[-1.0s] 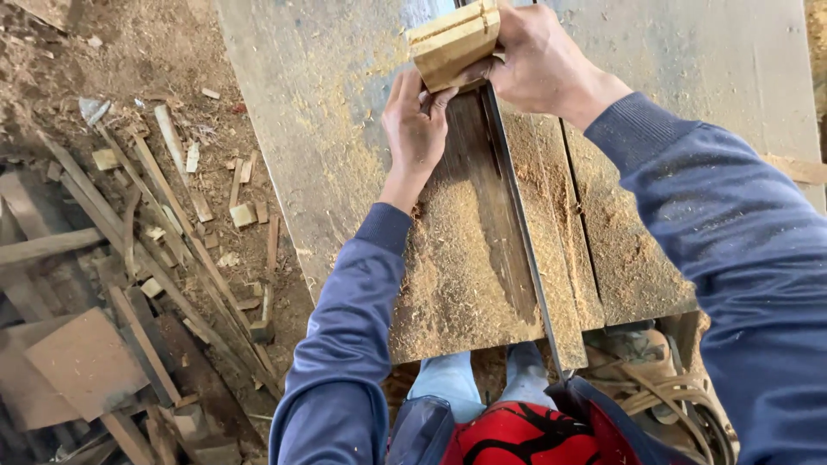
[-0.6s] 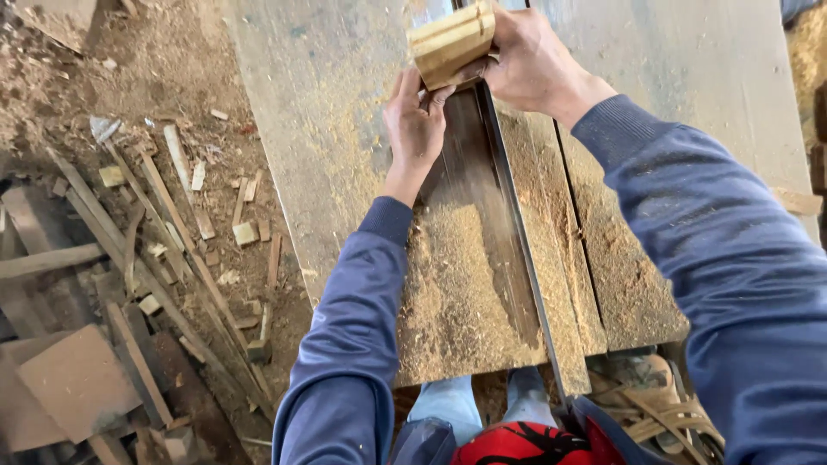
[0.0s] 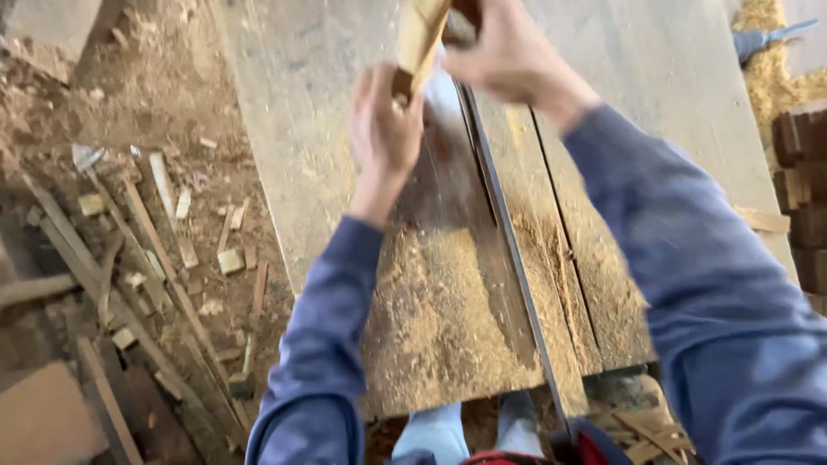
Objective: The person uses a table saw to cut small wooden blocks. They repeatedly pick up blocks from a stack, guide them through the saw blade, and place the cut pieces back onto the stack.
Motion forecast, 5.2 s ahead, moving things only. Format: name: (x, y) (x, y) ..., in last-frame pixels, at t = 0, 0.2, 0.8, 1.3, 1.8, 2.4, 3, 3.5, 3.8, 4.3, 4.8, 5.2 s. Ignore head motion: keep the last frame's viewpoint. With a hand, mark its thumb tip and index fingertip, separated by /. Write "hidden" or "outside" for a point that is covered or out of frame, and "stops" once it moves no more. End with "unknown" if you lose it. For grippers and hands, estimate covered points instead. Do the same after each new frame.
light wooden block with slotted ends: (421, 39) (471, 128) (483, 197) (481, 166) (466, 127) (455, 95) (439, 42) (439, 19) (393, 109) (480, 278) (476, 334) (460, 237)
left hand: (420, 81)/(406, 85) (448, 183)/(432, 169) (470, 218)/(462, 205) (467, 194)/(455, 177) (457, 159)/(445, 146) (449, 131)/(438, 112) (437, 89)/(427, 63) (429, 53)/(427, 44) (418, 185)/(422, 179) (467, 295)/(439, 250) (458, 354)/(478, 337) (464, 278)/(455, 252)
right hand: (440, 62)/(434, 20) (456, 149)/(452, 84) (498, 210)/(492, 188) (496, 173)/(495, 152) (483, 126)/(474, 104) (462, 100)/(465, 57) (458, 47)/(454, 40) (476, 14)/(483, 16) (493, 120)/(494, 81) (515, 284)/(498, 261) outside/(584, 433) (602, 355)/(621, 291)

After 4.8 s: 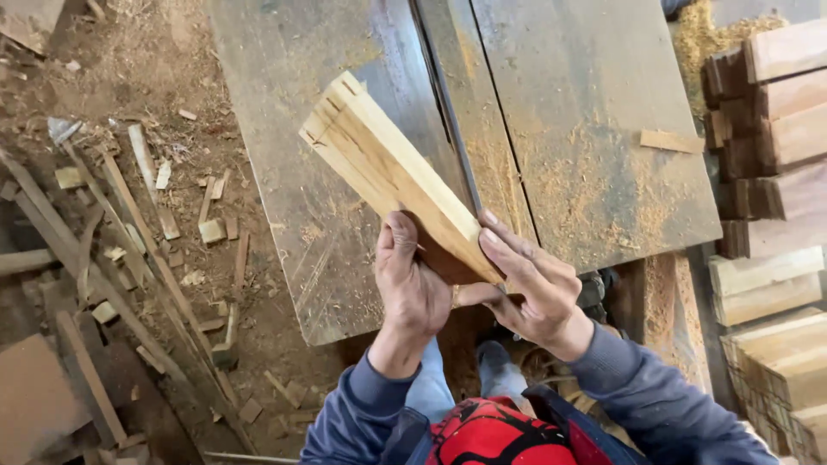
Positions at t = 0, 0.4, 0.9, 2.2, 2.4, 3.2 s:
light wooden block with slotted ends: (403, 183) (397, 122) (419, 83) (415, 55) (411, 46) (403, 7)
left hand: (395, 217)/(413, 206) (401, 157)/(395, 141) (421, 122)/(406, 97) (416, 79)/(398, 63) (412, 75)/(397, 55) (406, 40)/(390, 25)
right hand: (455, 298)/(481, 238) (499, 187)/(517, 141) (435, 68)/(433, 47) (442, 49)/(425, 36) (434, 41)/(417, 32) (429, 3)/outside

